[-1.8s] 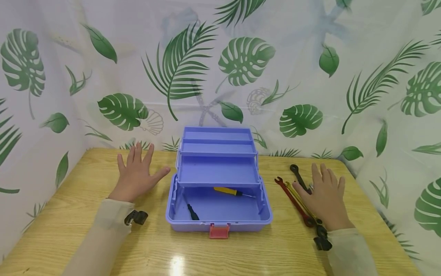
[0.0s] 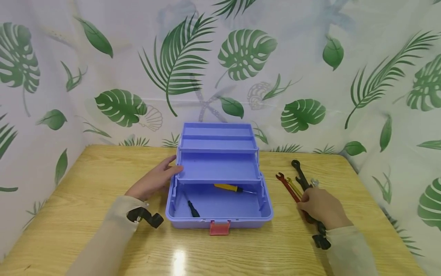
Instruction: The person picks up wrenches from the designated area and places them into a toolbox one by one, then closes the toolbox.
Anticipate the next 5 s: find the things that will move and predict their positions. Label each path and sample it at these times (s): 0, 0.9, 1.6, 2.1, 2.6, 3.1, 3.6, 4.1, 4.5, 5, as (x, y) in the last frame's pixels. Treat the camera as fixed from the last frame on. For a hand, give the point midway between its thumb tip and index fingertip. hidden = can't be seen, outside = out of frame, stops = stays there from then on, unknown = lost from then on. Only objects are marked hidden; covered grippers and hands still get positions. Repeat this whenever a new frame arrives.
red wrench: (295, 196) (295, 196) (293, 197) (294, 197) (295, 196) (297, 191) (294, 180) (297, 163) (295, 161) (280, 148)
right hand: (300, 200) (301, 201) (299, 201) (298, 200) (303, 206) (302, 198) (299, 182) (304, 167) (301, 164) (290, 155)

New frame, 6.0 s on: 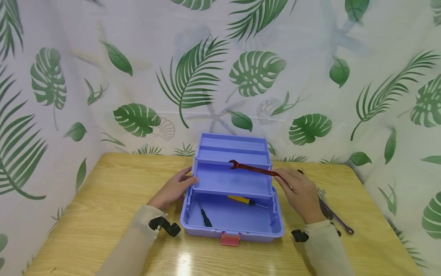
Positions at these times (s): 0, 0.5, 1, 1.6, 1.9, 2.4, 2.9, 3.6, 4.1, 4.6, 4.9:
red wrench: (261, 171) (253, 176) (240, 183) (236, 187) stops
gold wrench: (310, 204) (310, 204) (310, 204) (310, 204) (310, 204) (310, 204) (310, 204) (310, 204) (308, 199) (303, 198) (298, 196)
right hand: (276, 173) (270, 175) (259, 180) (254, 184) (255, 184) (271, 173) (300, 179) (314, 190) (311, 200) (307, 198) (301, 195)

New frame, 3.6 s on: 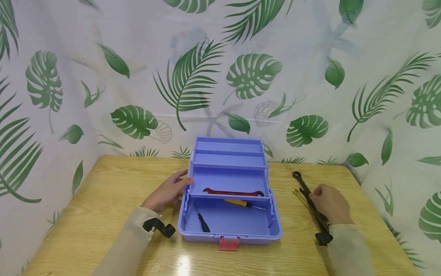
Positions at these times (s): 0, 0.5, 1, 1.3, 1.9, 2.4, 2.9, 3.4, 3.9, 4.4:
gold wrench: (310, 209) (304, 204) (300, 203) (295, 201) (296, 204) (297, 205) (285, 194) (283, 190) stops
right hand: (311, 191) (308, 202) (304, 200) (298, 197) (303, 206) (309, 209) (295, 201) (290, 193) stops

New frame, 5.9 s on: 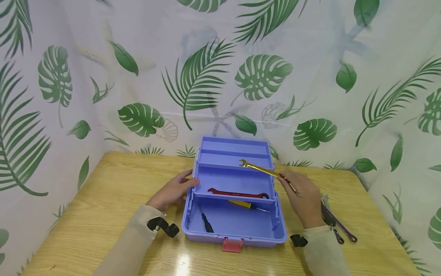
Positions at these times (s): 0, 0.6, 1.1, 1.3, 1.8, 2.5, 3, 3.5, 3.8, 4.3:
gold wrench: (265, 171) (260, 175) (258, 176) (256, 177) (248, 183) (244, 187) stops
right hand: (281, 173) (276, 175) (274, 177) (272, 178) (268, 182) (262, 185) (260, 185) (264, 179) (297, 172) (304, 190)

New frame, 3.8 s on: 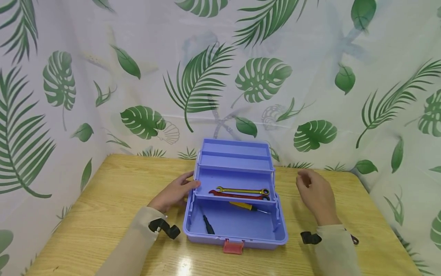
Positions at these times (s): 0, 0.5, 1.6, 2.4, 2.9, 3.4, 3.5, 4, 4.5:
large black ring wrench: (314, 200) (314, 200) (314, 200) (308, 197) (298, 192) (292, 191) (292, 191) (287, 190) (285, 192)
right hand: (297, 173) (304, 191) (319, 204) (318, 208) (306, 197) (302, 199) stops

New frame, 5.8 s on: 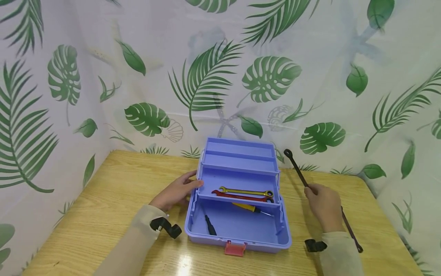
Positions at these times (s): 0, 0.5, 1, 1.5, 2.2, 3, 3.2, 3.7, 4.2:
large black ring wrench: (305, 182) (302, 165) (289, 167) (277, 172) (258, 180) (249, 188) (247, 189) (243, 190) (242, 190)
right hand: (306, 183) (304, 170) (296, 172) (287, 176) (274, 182) (265, 186) (263, 187) (259, 188) (264, 184)

